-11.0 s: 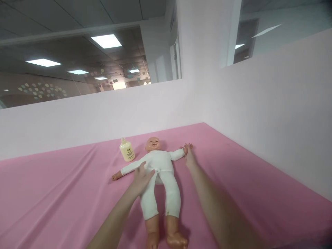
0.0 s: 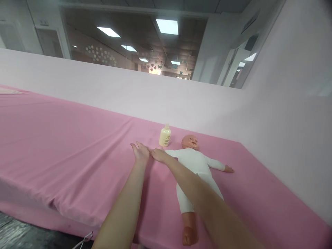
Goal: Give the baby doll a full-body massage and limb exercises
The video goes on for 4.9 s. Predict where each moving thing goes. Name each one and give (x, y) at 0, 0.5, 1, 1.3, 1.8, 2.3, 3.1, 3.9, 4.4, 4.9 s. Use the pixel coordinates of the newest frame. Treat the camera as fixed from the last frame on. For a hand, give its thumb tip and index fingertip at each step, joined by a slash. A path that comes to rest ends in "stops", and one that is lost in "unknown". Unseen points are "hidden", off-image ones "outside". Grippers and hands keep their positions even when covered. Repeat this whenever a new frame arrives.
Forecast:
left hand: (132, 143)/(141, 137) (150, 148)/(145, 140) (160, 146)/(161, 146) (157, 145)/(160, 145) (153, 146)/(157, 148) (155, 146)/(162, 146) (163, 147)/(162, 146) (155, 145)/(163, 147) (153, 146)/(160, 147) (152, 146)/(157, 148)
right hand: (149, 150)/(148, 150) (156, 149)/(159, 148) (159, 145)/(158, 150) (159, 145)/(158, 150) (151, 149)/(153, 151) (155, 148)/(155, 150) (156, 149)/(156, 151) (157, 147)/(156, 151) (154, 148)/(154, 151) (152, 150)/(153, 152)

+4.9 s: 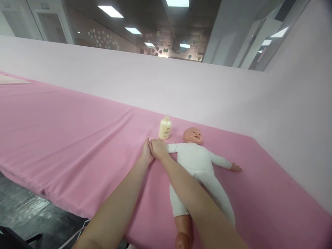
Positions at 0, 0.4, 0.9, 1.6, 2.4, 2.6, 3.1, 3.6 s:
left hand: (150, 138)/(155, 141) (150, 138)/(156, 140) (152, 138)/(156, 140) (157, 139)/(158, 140) (160, 140)/(161, 138) (160, 141)/(161, 138) (154, 139)/(159, 139) (144, 140)/(151, 140)
right hand: (150, 142)/(152, 144) (150, 143)/(152, 145) (151, 142)/(152, 144) (153, 140)/(154, 143) (161, 138)/(157, 141) (162, 137)/(158, 140) (155, 139)/(154, 142) (148, 144)/(150, 144)

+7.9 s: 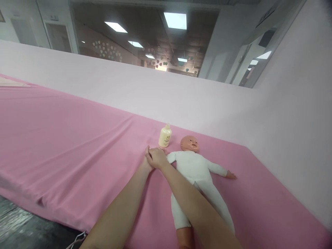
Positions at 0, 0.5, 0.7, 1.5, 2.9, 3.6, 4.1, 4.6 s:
baby doll in white bodysuit: (193, 171) (193, 171) (194, 170) (192, 170) (186, 170) (186, 168) (186, 167) (192, 168)
right hand: (143, 154)/(148, 156) (147, 149)/(149, 153) (145, 150)/(148, 152) outside/(180, 213) outside/(197, 208) (196, 226)/(197, 214) (190, 231)/(190, 216) unknown

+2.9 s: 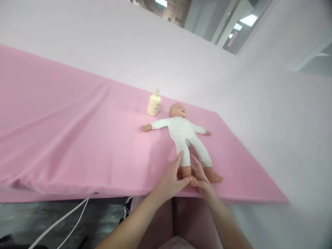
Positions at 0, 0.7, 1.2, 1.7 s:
left hand: (192, 178)/(182, 151) (195, 187)/(190, 159) (187, 171)/(184, 156) (180, 166)/(180, 159)
right hand: (193, 181)/(190, 155) (192, 165)/(190, 159) (188, 169)/(186, 161) unknown

